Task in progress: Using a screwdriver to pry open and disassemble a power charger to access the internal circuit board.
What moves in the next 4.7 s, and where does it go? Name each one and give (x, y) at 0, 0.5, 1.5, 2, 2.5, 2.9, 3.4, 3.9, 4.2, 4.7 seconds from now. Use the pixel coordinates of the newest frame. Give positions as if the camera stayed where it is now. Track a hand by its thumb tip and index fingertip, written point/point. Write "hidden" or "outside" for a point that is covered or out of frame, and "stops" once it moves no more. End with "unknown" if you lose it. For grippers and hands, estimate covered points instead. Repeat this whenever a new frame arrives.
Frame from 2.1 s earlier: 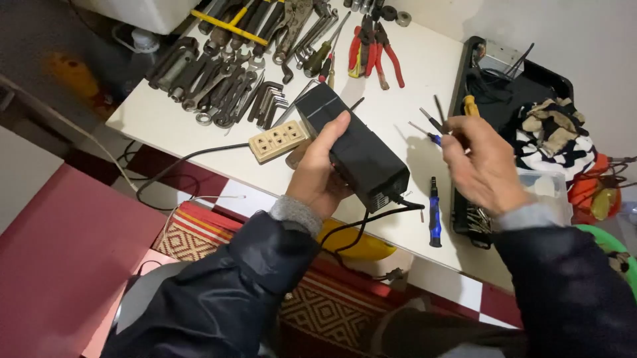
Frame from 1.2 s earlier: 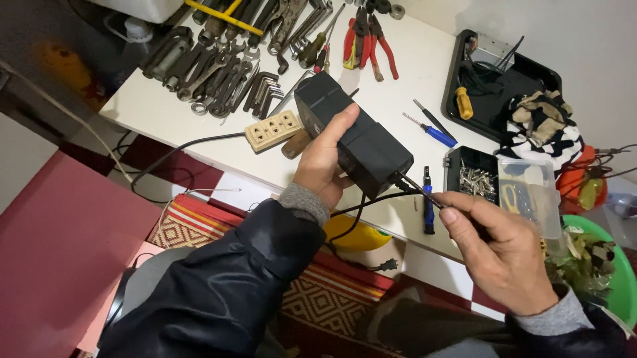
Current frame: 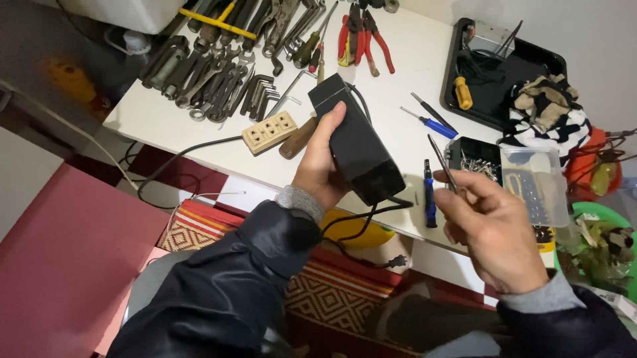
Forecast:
black power charger: (355, 141) (360, 163) (331, 203) (356, 169) (347, 147) (337, 136) (335, 134) (340, 129) (340, 132) (350, 133)
dark-handled flathead screwdriver: (454, 183) (425, 168) (444, 142) (431, 158) (454, 147) (431, 158) (441, 157) (387, 218) (401, 213) (404, 211)
left hand: (335, 104)/(361, 120) (334, 123)/(339, 128) (282, 186)/(312, 189) (318, 117)/(385, 142) (309, 115)/(373, 120) (297, 107)/(363, 109) (295, 106)/(355, 109) (296, 103)/(340, 100) (300, 104)/(332, 105) (319, 104)/(345, 110)
right hand: (441, 200)/(434, 180) (406, 155)/(406, 173) (429, 133)/(423, 145) (418, 151)/(415, 161) (433, 137)/(445, 125) (411, 154)/(422, 164) (430, 157)/(432, 147) (387, 237)/(383, 214) (401, 226)/(396, 206) (407, 225)/(396, 214)

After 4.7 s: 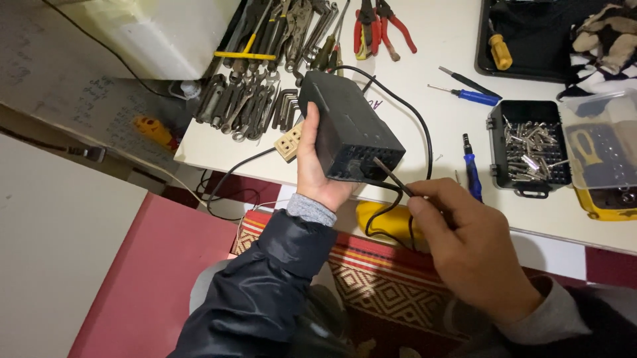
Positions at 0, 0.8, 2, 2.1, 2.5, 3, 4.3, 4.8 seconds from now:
black power charger: (350, 126) (353, 124) (348, 121) (347, 121) (345, 124) (340, 121) stops
dark-handled flathead screwdriver: (413, 195) (418, 207) (424, 204) (424, 204) (430, 205) (421, 199) (435, 199) (435, 200)
left hand: (312, 108)/(342, 106) (317, 106)/(349, 104) (339, 115)/(354, 112) (340, 116)/(355, 112) (344, 121)/(345, 113) (340, 118)/(339, 111) (348, 123)/(318, 106) (358, 130)/(313, 107)
right hand: (417, 209)/(407, 199) (412, 225)/(407, 194) (422, 221)/(419, 199) (420, 221)/(416, 200) (424, 222)/(418, 202) (419, 217)/(420, 194) (429, 214)/(425, 196) (431, 213)/(427, 195)

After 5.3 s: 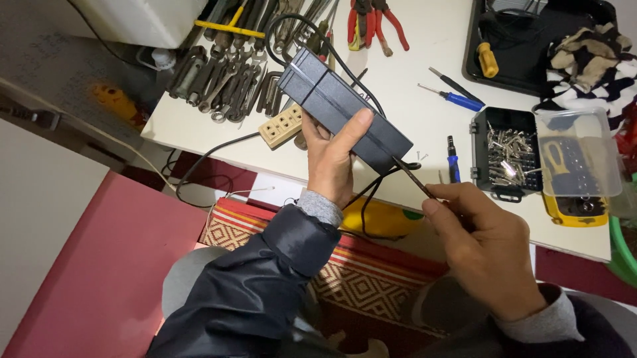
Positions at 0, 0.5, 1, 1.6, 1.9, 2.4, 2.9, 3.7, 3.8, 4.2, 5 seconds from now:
dark-handled flathead screwdriver: (435, 199) (436, 201) (436, 202) (437, 206) (438, 206) (444, 192) (423, 206) (422, 208) (420, 209) (413, 211) (407, 210)
left hand: (367, 123)/(312, 96) (370, 125)/(310, 97) (370, 126)/(309, 102) (384, 134)/(320, 90) (373, 131)/(322, 99) (307, 99)/(337, 94) (311, 99)/(352, 90) (320, 107)/(349, 102) (322, 107)/(347, 103) (322, 111)/(345, 105) (319, 113)/(342, 106)
right hand: (431, 212)/(426, 195) (432, 213)/(425, 197) (433, 212)/(426, 200) (432, 217)/(426, 203) (433, 221)/(431, 200) (443, 208)/(439, 179) (415, 219)/(414, 193) (416, 219)/(412, 198) (415, 219)/(410, 199) (407, 223)/(407, 201) (406, 219)/(398, 198)

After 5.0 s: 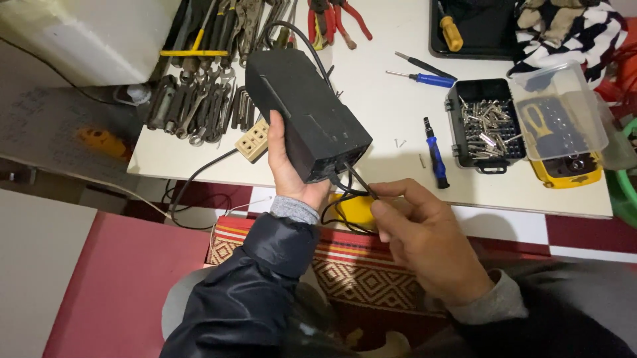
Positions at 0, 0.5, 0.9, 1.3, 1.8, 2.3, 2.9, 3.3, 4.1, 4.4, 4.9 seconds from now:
black power charger: (308, 114) (309, 113) (308, 117) (309, 121) (314, 115) (316, 116) (326, 117) (323, 114) (323, 102) stops
dark-handled flathead screwdriver: (378, 200) (378, 199) (373, 202) (374, 201) (382, 203) (386, 207) (391, 196) (392, 196) (398, 196) (397, 197) (395, 192)
left hand: (273, 120)/(300, 107) (277, 120)/(304, 107) (277, 123)/(301, 112) (278, 123)/(301, 115) (281, 120)/(311, 109) (280, 118)/(317, 107) (282, 118)/(329, 107) (280, 119)/(326, 108) (304, 126)/(335, 111) (296, 124)/(331, 108) (295, 123)/(332, 107)
right hand: (378, 210)/(368, 189) (376, 206)/(365, 192) (371, 211)/(364, 195) (371, 214)/(364, 198) (373, 214)/(369, 195) (384, 222)/(371, 184) (388, 206)/(373, 175) (388, 206)/(373, 175) (392, 204)/(380, 176) (390, 203)/(377, 175) (385, 205)/(382, 172)

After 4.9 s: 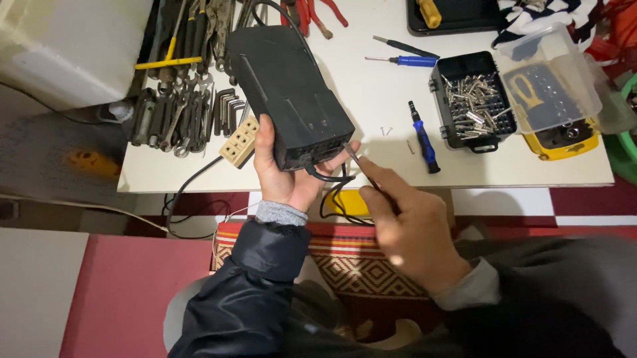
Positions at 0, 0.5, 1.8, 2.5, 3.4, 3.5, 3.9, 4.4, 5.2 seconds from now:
dark-handled flathead screwdriver: (376, 183) (370, 176) (380, 185) (347, 193) stops
left hand: (264, 121)/(304, 99) (264, 121)/(302, 98) (263, 115)/(310, 99) (287, 114)/(315, 102) (290, 115)/(314, 106) (291, 115)/(314, 105) (291, 116)/(316, 106) (295, 119)/(312, 107) (300, 122)/(310, 105)
right hand: (367, 198)/(360, 164) (366, 194)/(362, 157) (374, 196)/(363, 169) (343, 206)/(334, 187) (349, 204)/(338, 183) (351, 201)/(340, 184) (352, 201)/(343, 182) (350, 203)/(335, 190) (361, 183)/(331, 180)

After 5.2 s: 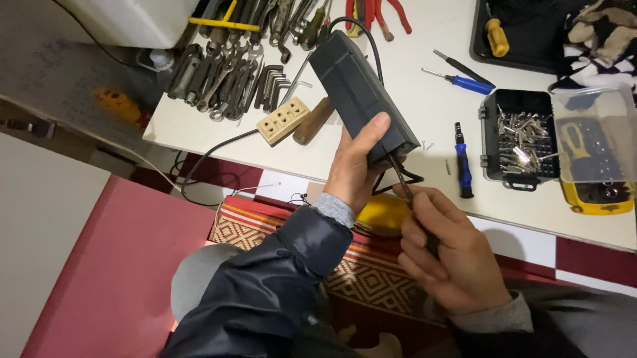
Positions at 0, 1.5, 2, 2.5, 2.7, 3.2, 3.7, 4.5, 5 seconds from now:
black power charger: (363, 98) (363, 98) (368, 130) (359, 175) (363, 158) (373, 131) (347, 116) (342, 110) (349, 115)
dark-handled flathead screwdriver: (412, 201) (415, 204) (488, 137) (483, 117) (497, 123) (483, 152) (470, 153) (441, 173) (406, 184)
left hand: (379, 123)/(381, 108) (381, 130)/(376, 105) (320, 148)/(342, 154) (298, 158)/(317, 166) (266, 100)/(328, 138) (381, 223)/(369, 190) (337, 126)/(348, 133) (298, 95)/(327, 102) (307, 93)/(332, 103)
right hand: (426, 195)/(395, 185) (423, 206)/(400, 221) (450, 138)/(457, 129) (448, 142)/(439, 121) (464, 126)/(447, 138) (469, 130)/(450, 143) (413, 170)/(429, 150) (434, 171)/(401, 172) (386, 182)/(382, 182)

